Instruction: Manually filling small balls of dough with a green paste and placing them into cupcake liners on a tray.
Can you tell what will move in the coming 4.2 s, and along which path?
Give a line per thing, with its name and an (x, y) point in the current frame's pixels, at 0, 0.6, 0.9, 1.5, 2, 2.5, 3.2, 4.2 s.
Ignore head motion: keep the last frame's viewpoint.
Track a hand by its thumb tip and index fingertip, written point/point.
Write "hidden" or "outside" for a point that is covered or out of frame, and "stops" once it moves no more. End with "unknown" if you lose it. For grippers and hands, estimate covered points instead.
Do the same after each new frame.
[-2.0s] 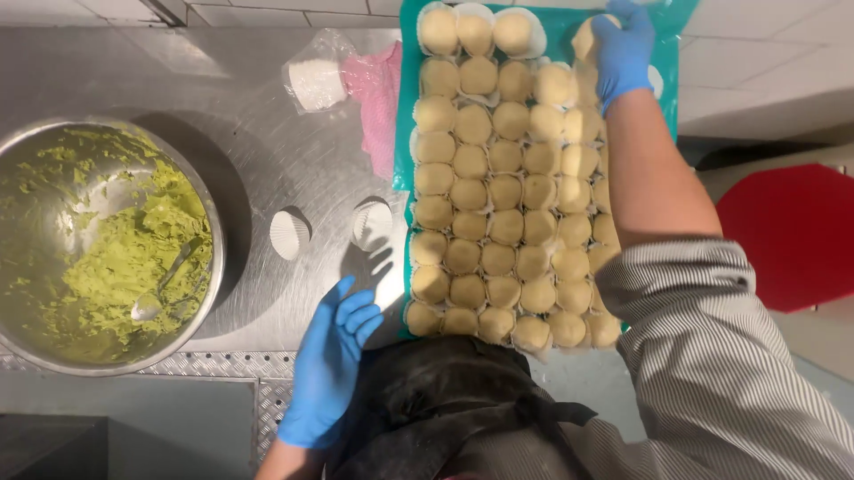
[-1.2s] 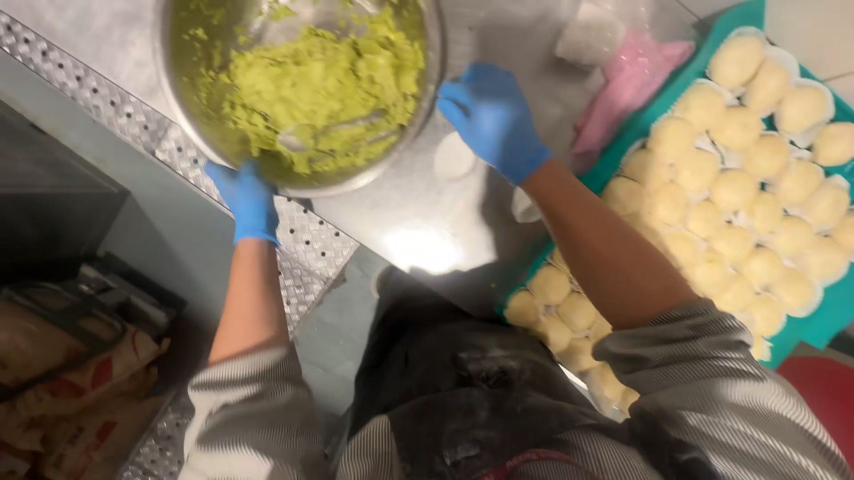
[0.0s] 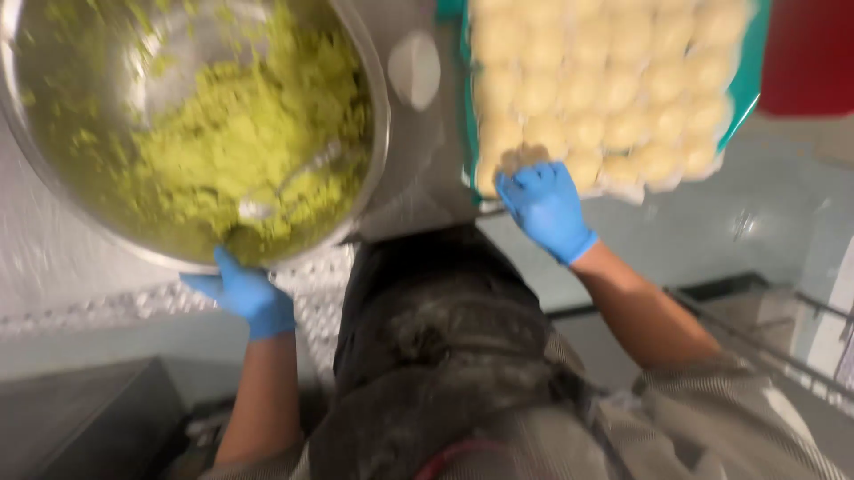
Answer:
steel bowl of green paste: (194, 91) (170, 129) (157, 155) (182, 165) (166, 183) (172, 178) (173, 192) (167, 182)
left hand: (214, 243)/(177, 270) (170, 297)/(183, 246) (190, 332)/(188, 313) (177, 306)/(187, 284) (157, 293)/(164, 311) (189, 305)/(173, 309) (186, 312)/(169, 318) (190, 306)/(171, 310)
right hand: (495, 186)/(501, 181) (499, 113)/(483, 97) (456, 143)/(423, 117) (291, 131)/(294, 128) (468, 108)/(454, 100) (291, 128)/(295, 130) (350, 92)/(350, 90) (461, 22)/(431, 23)

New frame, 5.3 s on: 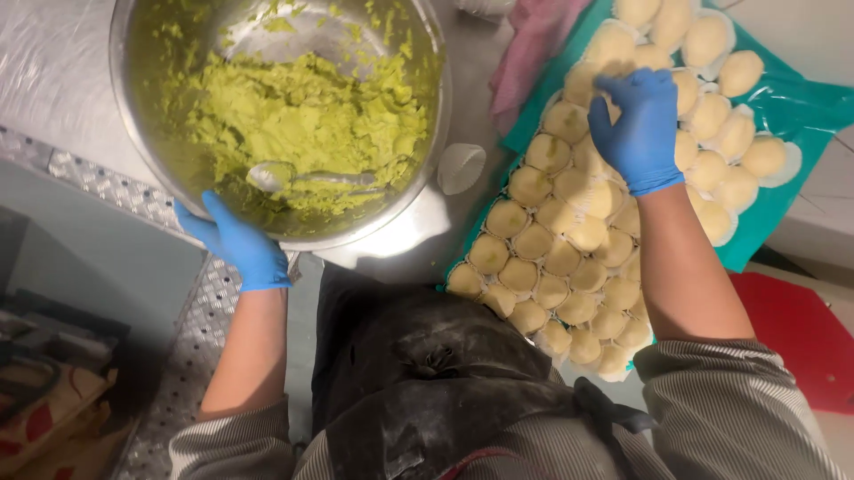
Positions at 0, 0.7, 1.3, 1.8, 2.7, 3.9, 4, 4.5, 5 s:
steel bowl of green paste: (280, 87) (276, 86) (280, 91) (271, 71) (270, 78) (284, 69) (283, 65) (285, 86) (294, 81)
left hand: (209, 199)/(179, 192) (210, 197)/(178, 192) (210, 199)/(178, 187) (207, 200)/(180, 187) (205, 200)/(185, 185) (214, 194)/(192, 179) (214, 193)/(193, 176) (212, 202)/(186, 191) (218, 171)/(182, 177)
right hand: (597, 101)/(594, 83) (517, 63)/(507, 59) (537, 76)/(528, 69) (466, 82)/(453, 64) (679, 42)/(689, 3) (686, 43)/(668, 43) (725, 46)/(716, 45) (669, 54)/(678, 50) (407, 123)/(417, 126)

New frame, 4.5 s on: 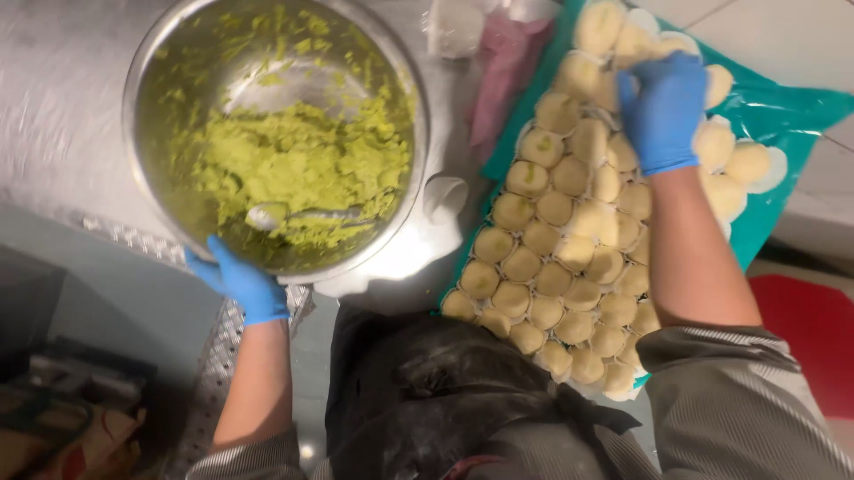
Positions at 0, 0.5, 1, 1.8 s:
steel bowl of green paste: (276, 133) (284, 129) (269, 116) (275, 131)
left hand: (215, 243)/(191, 235) (219, 215)/(188, 223) (212, 226)/(197, 212) (211, 236)/(186, 234)
right hand: (622, 76)/(629, 72) (387, 158)/(395, 160) (735, 97)/(745, 73) (635, 108)/(634, 66)

